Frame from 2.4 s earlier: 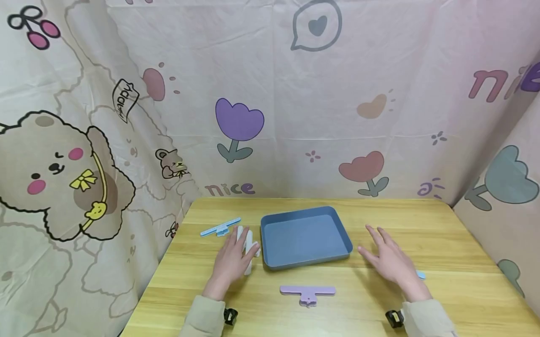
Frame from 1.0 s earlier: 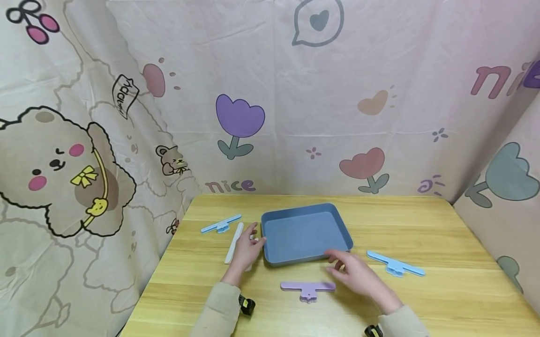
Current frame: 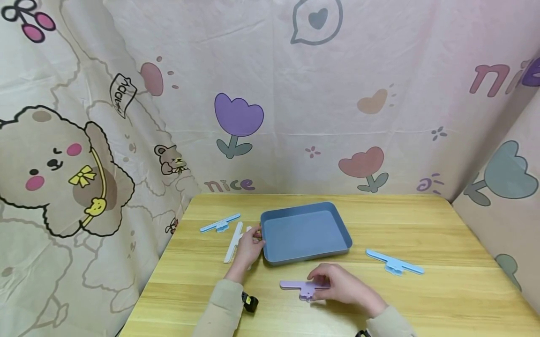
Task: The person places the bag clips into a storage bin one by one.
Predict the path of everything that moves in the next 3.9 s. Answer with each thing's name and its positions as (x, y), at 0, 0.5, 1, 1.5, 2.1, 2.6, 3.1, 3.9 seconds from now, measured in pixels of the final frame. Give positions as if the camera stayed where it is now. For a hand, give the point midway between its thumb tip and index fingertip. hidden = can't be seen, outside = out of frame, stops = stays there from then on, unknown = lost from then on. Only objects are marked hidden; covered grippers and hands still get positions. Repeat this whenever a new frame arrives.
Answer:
blue-gray storage tray: (305, 232) (305, 232) (305, 232) (305, 232) (307, 235) (307, 235) (311, 243) (312, 244)
purple bag clip: (307, 287) (307, 288) (307, 286) (306, 285) (308, 282) (308, 281) (309, 264) (306, 240)
right hand: (307, 293) (305, 295) (304, 295) (304, 293) (307, 281) (307, 275) (310, 260) (309, 237)

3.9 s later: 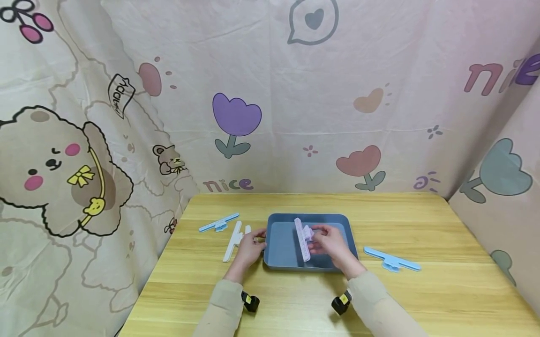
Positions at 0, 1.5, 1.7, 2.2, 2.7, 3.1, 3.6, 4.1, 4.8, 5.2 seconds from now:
purple bag clip: (304, 239) (283, 243) (281, 243) (276, 243) stops
right hand: (308, 235) (282, 240) (280, 241) (277, 240) (275, 240) (278, 239) (293, 237) (327, 235) (384, 248) (399, 263)

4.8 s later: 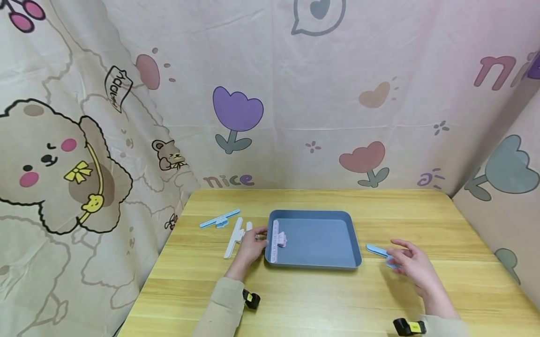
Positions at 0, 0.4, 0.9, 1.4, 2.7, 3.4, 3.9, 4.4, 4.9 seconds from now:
light blue bag clip: (391, 256) (391, 256) (394, 258) (395, 256) (401, 244) (371, 233) (345, 230) (320, 231) (304, 235)
right hand: (387, 247) (402, 261) (399, 264) (400, 259) (408, 248) (380, 232) (352, 228) (325, 227) (307, 230)

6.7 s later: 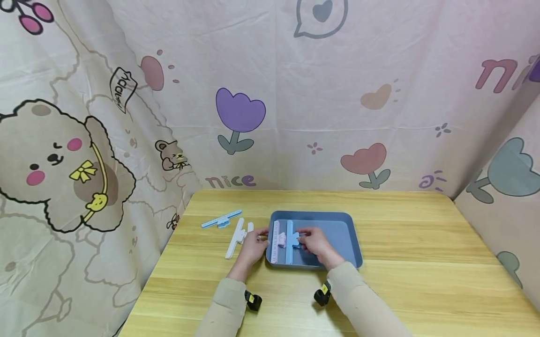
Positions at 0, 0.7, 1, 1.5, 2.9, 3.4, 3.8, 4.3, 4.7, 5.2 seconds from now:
left hand: (264, 237) (264, 237) (264, 237) (263, 237) (264, 238) (264, 237) (264, 238) (256, 237) (244, 239) (231, 239)
right hand: (293, 237) (290, 239) (291, 237) (305, 231) (353, 231) stops

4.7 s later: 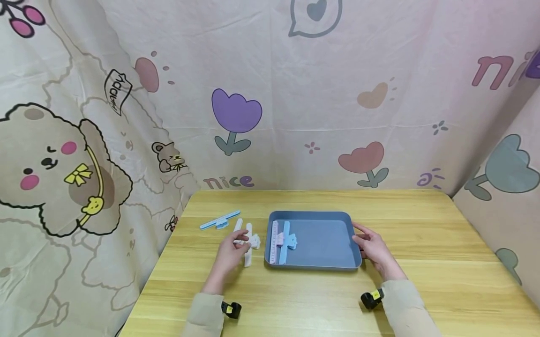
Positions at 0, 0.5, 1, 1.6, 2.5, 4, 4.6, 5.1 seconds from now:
white bag clip: (235, 231) (235, 231) (235, 231) (236, 235) (234, 234) (232, 230) (229, 234) (221, 236)
left hand: (243, 240) (229, 240) (230, 240) (232, 238) (227, 236) (229, 240) (219, 241) (209, 241)

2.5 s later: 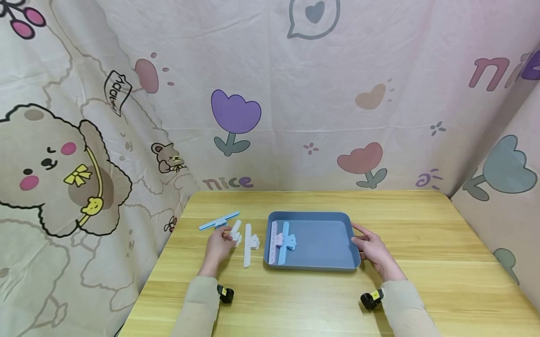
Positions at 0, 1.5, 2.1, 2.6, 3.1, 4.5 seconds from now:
white bag clip: (234, 234) (232, 231) (229, 234) (220, 236) (219, 235) (250, 224)
left hand: (226, 237) (228, 240) (218, 242) (208, 241) (207, 239) (234, 225)

